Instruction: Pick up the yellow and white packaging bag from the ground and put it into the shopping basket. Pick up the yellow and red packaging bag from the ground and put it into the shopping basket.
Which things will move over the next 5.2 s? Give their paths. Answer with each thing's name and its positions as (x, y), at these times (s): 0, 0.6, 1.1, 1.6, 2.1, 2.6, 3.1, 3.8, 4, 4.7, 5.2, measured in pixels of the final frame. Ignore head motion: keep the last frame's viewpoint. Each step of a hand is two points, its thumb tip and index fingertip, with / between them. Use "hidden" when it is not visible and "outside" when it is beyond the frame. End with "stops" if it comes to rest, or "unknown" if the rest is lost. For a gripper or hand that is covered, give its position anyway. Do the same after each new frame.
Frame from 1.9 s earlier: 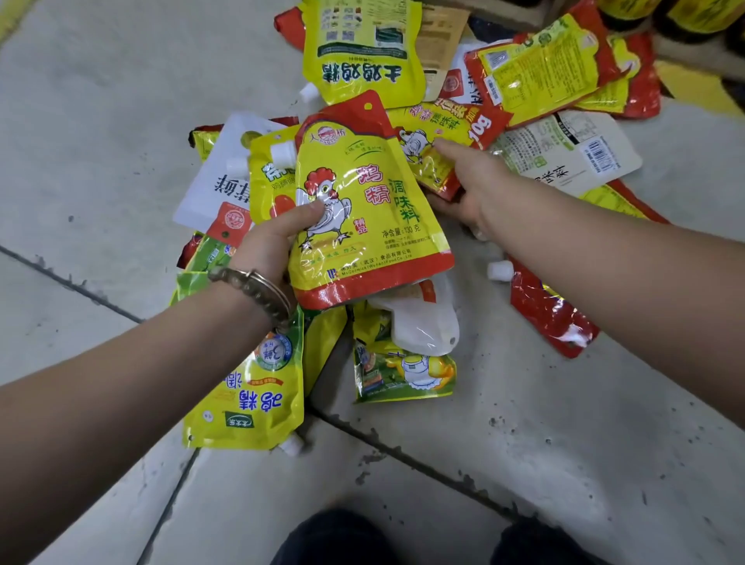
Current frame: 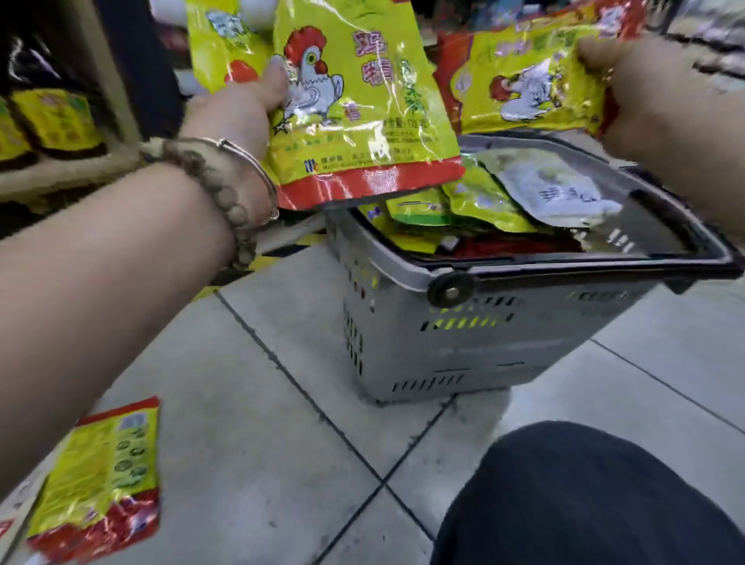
yellow pouch with red ends and rooster picture: hidden hidden hidden (510, 246) (550, 248) (550, 248) (550, 248) hidden hidden hidden hidden
yellow spout pouch with red rooster comb: hidden hidden hidden (485, 224) (486, 237) (479, 239) (479, 239) hidden hidden hidden hidden
small yellow and red chicken bag: hidden (521, 157) (525, 161) (532, 167) (532, 167) (532, 167) hidden hidden hidden hidden hidden

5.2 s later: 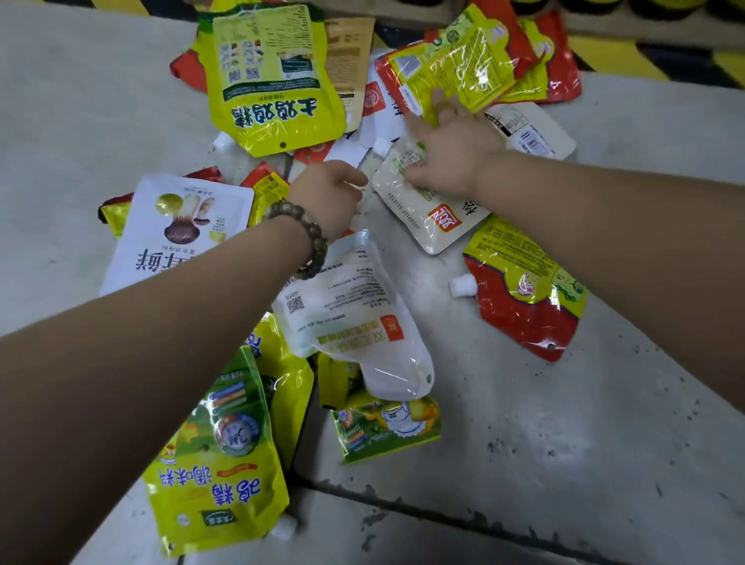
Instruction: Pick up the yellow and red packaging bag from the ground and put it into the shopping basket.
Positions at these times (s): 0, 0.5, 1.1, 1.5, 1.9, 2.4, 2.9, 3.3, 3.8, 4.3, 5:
red and yellow chicken bag marked 10g: (460, 64) (452, 80) (454, 89) (466, 153) (418, 199) (421, 208) (351, 149) (385, 144) (312, 131) (256, 164) (263, 86)
yellow and red spout pouch: (526, 277) (526, 277) (526, 277) (526, 277) (536, 262) (522, 256) (660, 198) (524, 180) (429, 179) (363, 192) (393, 136)
off-white pouch with barcode and red logo: (466, 181) (466, 181) (466, 181) (466, 181) (466, 181) (466, 181) (466, 181) (466, 181) (466, 181) (484, 164) (561, 153)
left hand: (346, 196)/(367, 186) (351, 196)/(375, 188) (376, 169)/(336, 111) (456, 202)/(459, 166) (435, 216)/(422, 200) (443, 216)/(414, 202) (360, 146)/(344, 152) (478, 153)/(442, 165) (405, 185)/(379, 165) (345, 189)/(311, 191) (358, 170)/(347, 138)
right hand: (404, 169)/(410, 106) (424, 156)/(424, 137) (505, 70)/(487, 80) (551, 65)/(531, 70) (561, 208)/(598, 204) (561, 195)/(574, 200) (735, 90)/outside (586, 55)/(588, 35) (557, 139)/(540, 160) (468, 183)/(471, 186) (570, 179)/(561, 154)

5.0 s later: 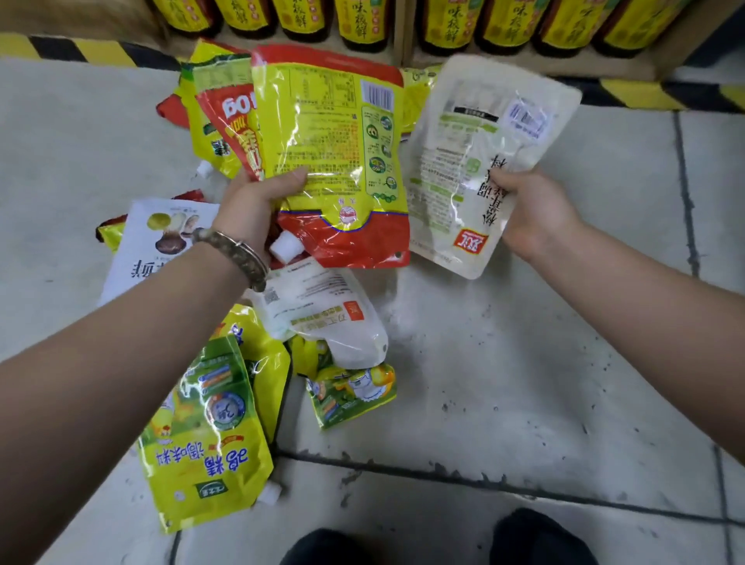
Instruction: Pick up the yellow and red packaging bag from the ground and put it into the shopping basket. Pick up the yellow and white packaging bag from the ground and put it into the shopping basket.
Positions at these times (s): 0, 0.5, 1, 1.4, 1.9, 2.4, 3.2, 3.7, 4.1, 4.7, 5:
yellow and green spout pouch: (206, 433) (206, 433) (206, 433) (206, 433) (206, 433) (206, 433) (206, 433) (206, 433) (179, 454) (152, 444) (110, 443)

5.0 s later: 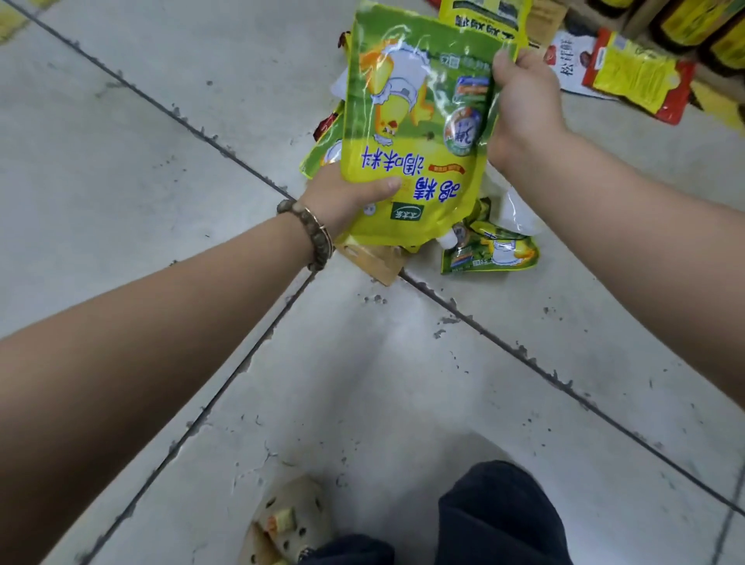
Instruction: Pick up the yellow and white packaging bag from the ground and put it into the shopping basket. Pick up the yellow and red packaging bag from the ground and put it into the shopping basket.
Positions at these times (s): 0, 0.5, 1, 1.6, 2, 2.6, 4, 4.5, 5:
yellow and green spout pouch: (419, 126) (342, 168) (354, 169) (329, 124) (299, 147) (280, 160) outside hidden hidden
white, green and gold spout pouch: (512, 210) (480, 149) (503, 102) (415, 89) (331, 124) (286, 152) outside hidden hidden
yellow and green pouch with brown pouch: (427, 184) (427, 184) (427, 184) (427, 184) (427, 184) (388, 192) outside hidden hidden
left hand: (409, 187)/(392, 169) (339, 190)/(328, 194) (348, 191)/(339, 187) (360, 101)/(352, 135) (347, 148)/(338, 146) (298, 168)/(289, 168) outside unknown
right hand: (491, 59)/(482, 64) (466, 187)/(499, 171) (539, 109)/(528, 127) (427, 119)/(430, 96) (400, 142)/(393, 112) (397, 164)/(434, 167) outside unknown

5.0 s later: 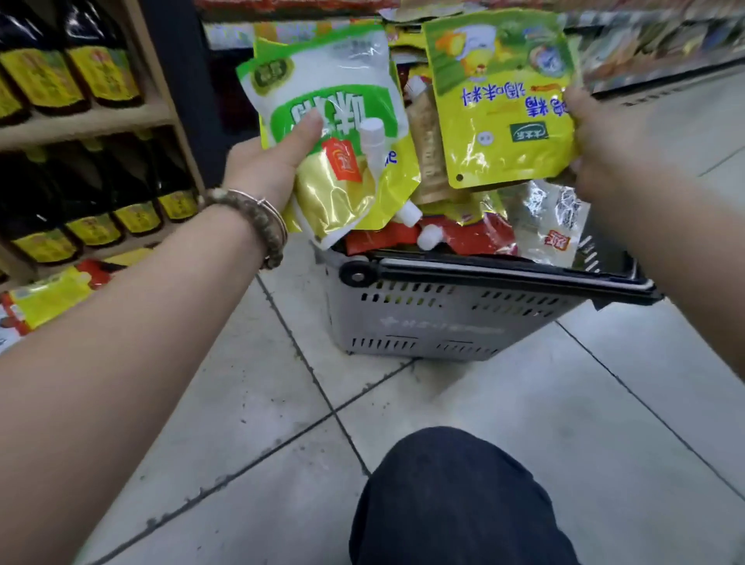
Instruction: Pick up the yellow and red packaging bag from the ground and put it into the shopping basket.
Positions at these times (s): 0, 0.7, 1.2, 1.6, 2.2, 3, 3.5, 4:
yellow and green spout pouch: hidden (415, 192) (370, 179) (370, 179) (370, 179) hidden hidden hidden
white, green and gold spout pouch: hidden (427, 156) (448, 182) (448, 182) (448, 182) hidden hidden hidden
yellow and green pouch with brown pouch: hidden (521, 171) (533, 181) (533, 181) (533, 181) hidden hidden hidden
green and yellow chicken bouillon bag: (35, 533) (35, 533) (35, 533) (35, 533) (35, 533) (35, 533) (35, 533) (56, 485)

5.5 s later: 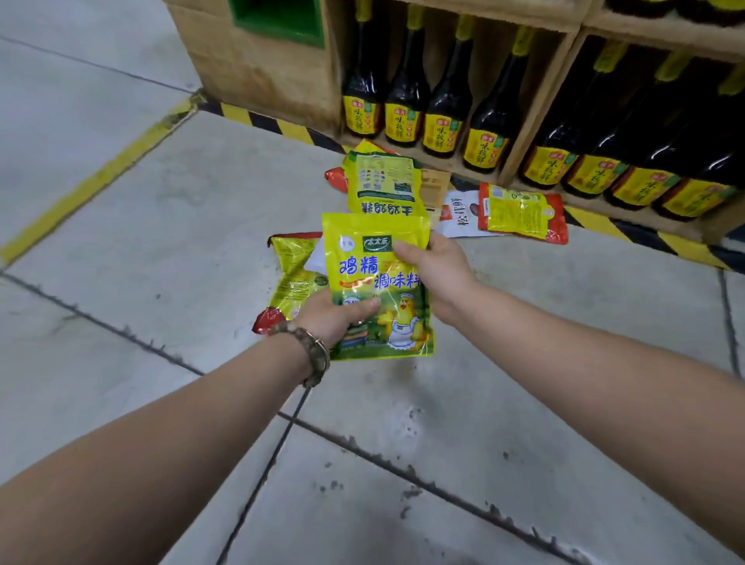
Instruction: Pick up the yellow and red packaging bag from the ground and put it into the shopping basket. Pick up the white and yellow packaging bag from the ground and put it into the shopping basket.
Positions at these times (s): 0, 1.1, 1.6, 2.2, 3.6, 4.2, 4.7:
green and yellow chicken bouillon bag: (378, 285) (258, 337) (266, 338) (286, 314) (356, 277) (352, 283) hidden
yellow bag with red ends and barcode: (291, 280) (301, 283) (311, 281) (377, 247) (344, 315) (342, 321) (351, 317)
white pouch with mushroom picture: (355, 253) (355, 253) (355, 253) hidden (408, 263) (413, 263) (409, 256)
red-bordered yellow chicken bag: (388, 308) (388, 308) (388, 308) (388, 308) (388, 308) (440, 337) (438, 334)
left hand: (388, 304)/(380, 294) (269, 345)/(264, 347) (276, 347)/(272, 347) (291, 323)/(282, 322) (348, 320)/(332, 325) (348, 318)/(327, 335) (349, 312)/(322, 332)
right hand: (392, 251)/(390, 240) (305, 274)/(320, 242) (319, 283)/(330, 262) (390, 247)/(407, 230) (415, 305)/(439, 286) (429, 309)/(439, 304) (419, 306)/(433, 308)

